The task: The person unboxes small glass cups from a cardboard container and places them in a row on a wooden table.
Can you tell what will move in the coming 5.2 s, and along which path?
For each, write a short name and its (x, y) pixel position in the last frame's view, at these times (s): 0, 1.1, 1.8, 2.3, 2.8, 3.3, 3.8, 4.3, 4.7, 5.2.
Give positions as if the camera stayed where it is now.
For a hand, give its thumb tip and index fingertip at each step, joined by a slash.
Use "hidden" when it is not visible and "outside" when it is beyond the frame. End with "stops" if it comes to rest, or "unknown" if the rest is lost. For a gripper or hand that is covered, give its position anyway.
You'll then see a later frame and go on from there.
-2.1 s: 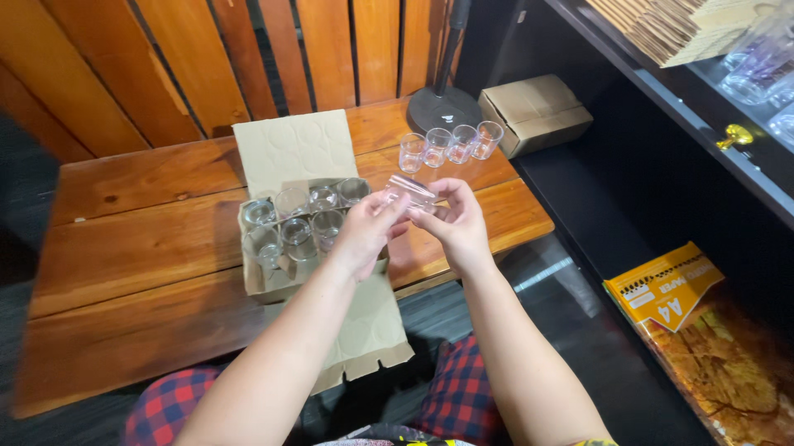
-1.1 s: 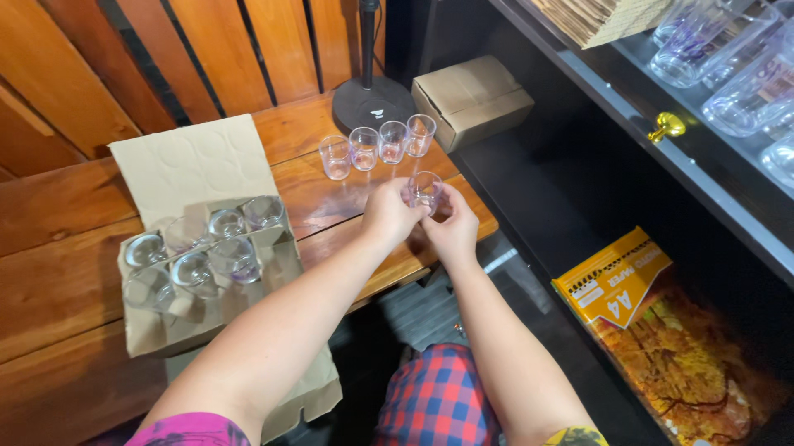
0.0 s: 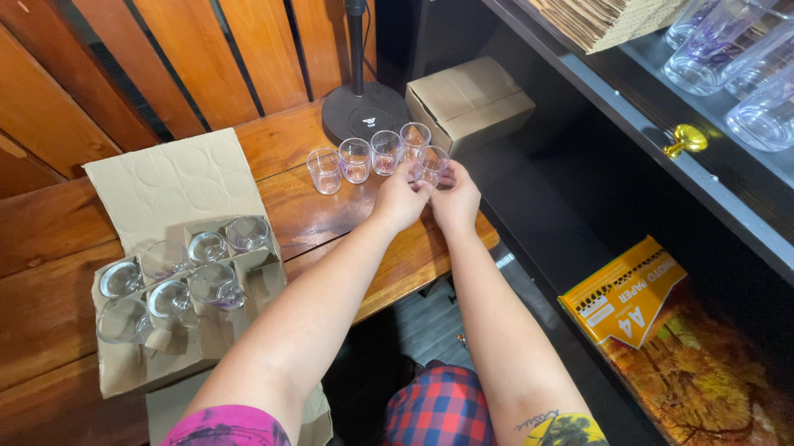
small clear glass cup: (217, 286) (217, 286) (213, 284) (216, 279) (210, 280) (294, 246) (373, 198) (394, 176) (401, 169) (403, 168)
left hand: (426, 185)/(413, 166) (308, 291)/(301, 262) (202, 308)/(190, 277) (207, 306)/(191, 274) (202, 311)/(185, 264) (293, 277)/(272, 234) (373, 214)/(356, 190) (395, 193)/(379, 170) (399, 186)/(382, 170) (402, 186)/(385, 170)
right hand: (420, 180)/(441, 161) (285, 276)/(295, 250) (221, 309)/(219, 267) (221, 314)/(222, 268) (212, 308)/(216, 259) (291, 281)/(305, 228) (370, 224)/(386, 186) (395, 192)/(412, 168) (396, 185)/(416, 171) (399, 185)/(417, 174)

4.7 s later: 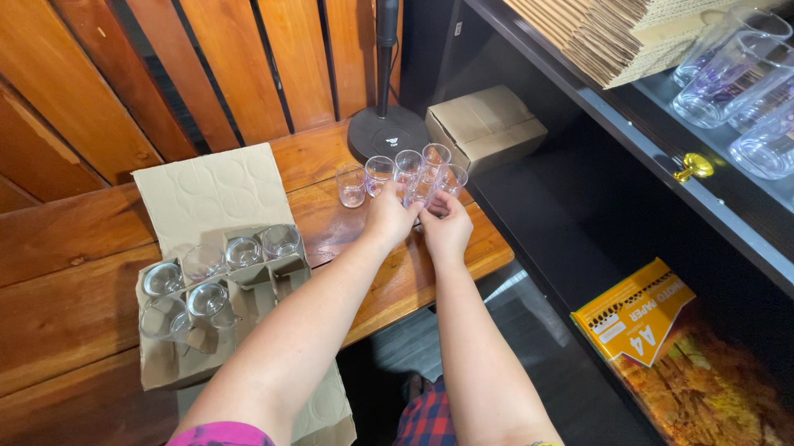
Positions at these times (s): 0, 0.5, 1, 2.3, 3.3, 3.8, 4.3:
small clear glass cup: (211, 304) (211, 304) (211, 304) (207, 302) (220, 277) (274, 268) (346, 233)
left hand: (421, 205)/(404, 190) (424, 205)/(407, 190) (420, 224)/(405, 211) (179, 322)/(171, 302) (195, 294)/(182, 279) (261, 288)/(254, 265) (353, 253)/(331, 217)
right hand: (419, 204)/(437, 191) (421, 204)/(438, 195) (423, 207)/(434, 202) (194, 330)/(205, 292) (190, 306)/(219, 268) (253, 313)/(281, 263) (342, 260)/(358, 227)

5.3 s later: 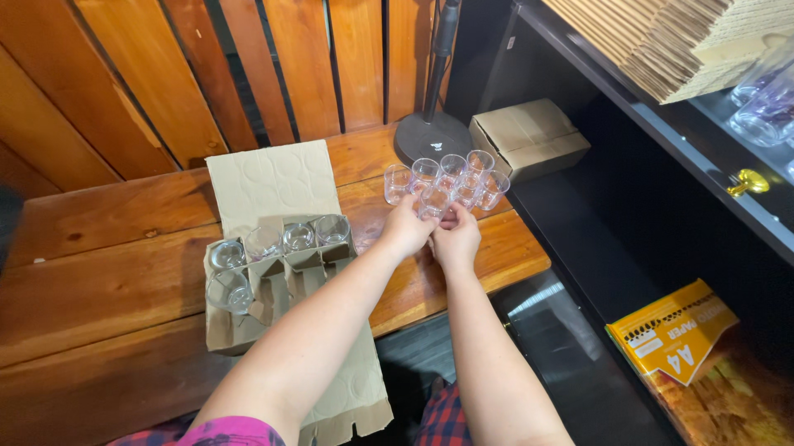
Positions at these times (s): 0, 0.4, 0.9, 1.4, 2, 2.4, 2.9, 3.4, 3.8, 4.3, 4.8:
small clear glass cup: (231, 292) (231, 292) (231, 292) (231, 292) (231, 292) (226, 294) (228, 290) (222, 280) (291, 254) (382, 221) (398, 207)
left hand: (439, 221)/(421, 198) (435, 213)/(421, 197) (441, 218)/(430, 206) (403, 251)/(389, 230) (196, 308)/(182, 282) (208, 324)/(199, 284) (212, 313)/(206, 279) (209, 314)/(198, 267) (285, 282)/(268, 234) (386, 242)/(373, 202) (403, 223)/(388, 197)
right hand: (430, 220)/(445, 204) (431, 211)/(450, 203) (436, 215)/(449, 209) (387, 237)/(398, 227) (259, 302)/(261, 277) (227, 323)/(235, 280) (223, 320)/(236, 279) (215, 310)/(230, 264) (281, 284)/(300, 234) (374, 242)/(397, 209) (397, 223)/(413, 209)

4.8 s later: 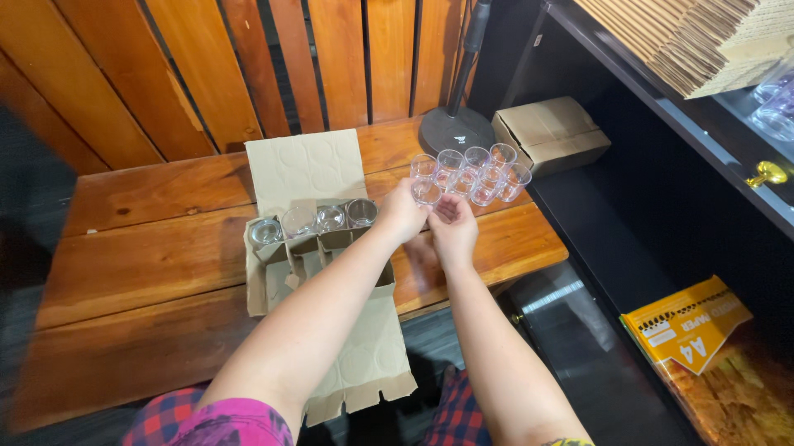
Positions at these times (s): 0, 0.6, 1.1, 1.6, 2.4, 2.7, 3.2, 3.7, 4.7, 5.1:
small clear glass cup: (360, 213) (360, 213) (360, 213) (360, 213) (360, 213) (360, 213) (362, 213) (361, 215) (435, 196) (500, 196)
left hand: (430, 208)/(416, 183) (432, 207)/(418, 185) (436, 206)/(420, 193) (440, 213)/(418, 190) (321, 248)/(315, 238) (331, 229)/(327, 214) (344, 223)/(346, 209) (343, 224)/(347, 212) (431, 217)/(425, 180) (498, 211)/(488, 188)
right hand: (424, 208)/(440, 195) (432, 206)/(443, 198) (431, 205)/(445, 201) (438, 213)/(448, 212) (412, 233)/(410, 229) (380, 224)/(384, 207) (372, 223)/(367, 203) (369, 235)/(366, 206) (424, 224)/(445, 179) (492, 214)/(516, 183)

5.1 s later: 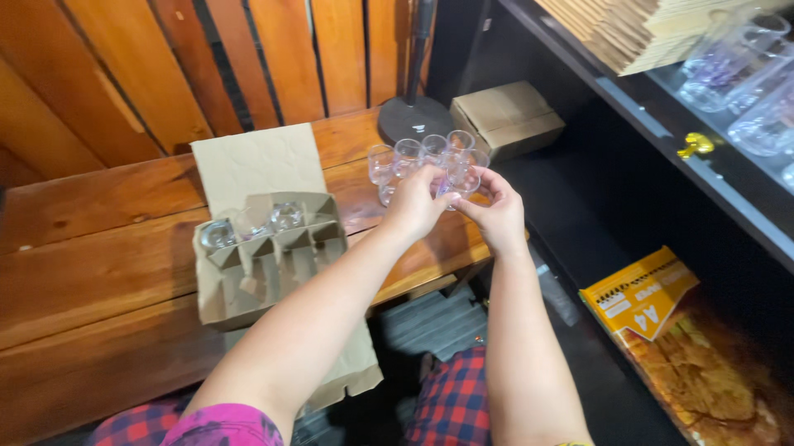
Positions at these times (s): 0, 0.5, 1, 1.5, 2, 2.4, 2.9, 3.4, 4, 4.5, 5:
small clear glass cup: (458, 182) (486, 182) (490, 185) (488, 186) stops
small clear glass cup: (287, 216) (287, 216) (287, 216) (287, 216) (287, 216) (287, 216) (287, 216) (279, 213) (280, 210) (292, 193) (356, 187)
left hand: (456, 197)/(446, 175) (482, 195)/(473, 179) (485, 195)/(477, 180) (485, 195)/(474, 181) (483, 211)/(467, 192) (419, 229)/(417, 215) (255, 212)/(254, 203) (264, 212)/(270, 206) (270, 226)/(272, 208) (287, 207)/(271, 184) (358, 192)/(351, 191)
right hand: (450, 201)/(472, 168) (481, 194)/(505, 173) (484, 197)/(507, 177) (486, 198)/(508, 179) (514, 205)/(526, 181) (497, 194)/(502, 180) (355, 205)/(345, 204) (281, 226)/(287, 207) (271, 229)/(291, 202) (288, 200)/(304, 178) (361, 206)/(381, 180)

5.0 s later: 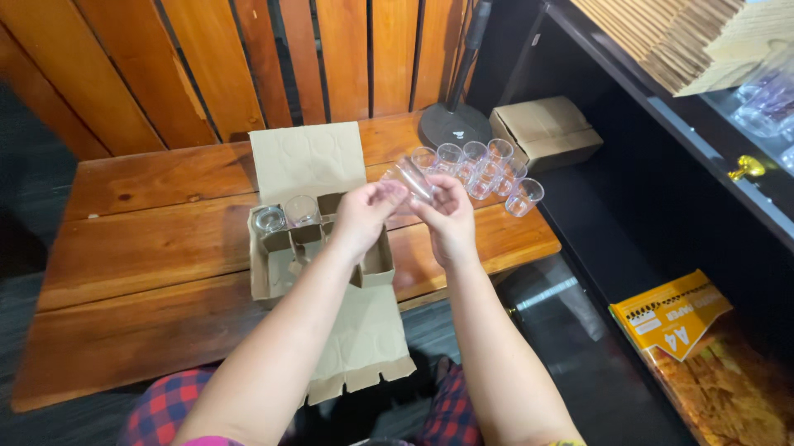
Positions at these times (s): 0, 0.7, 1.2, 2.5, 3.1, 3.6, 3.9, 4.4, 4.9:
small clear glass cup: (408, 183) (458, 199) (483, 200) (501, 194) stops
left hand: (411, 188)/(401, 187) (465, 217)/(454, 189) (485, 218)/(474, 195) (502, 211)/(484, 192) (494, 220)/(475, 204) (347, 232)/(342, 220) (274, 221)/(264, 205) (295, 224)/(289, 197) (295, 219)/(287, 197)
right hand: (413, 202)/(433, 179) (461, 220)/(473, 196) (480, 217)/(498, 195) (496, 212)/(513, 202) (490, 225)/(508, 222) (453, 218)/(457, 215) (372, 211)/(378, 202) (322, 220)/(315, 195) (321, 215)/(314, 190)

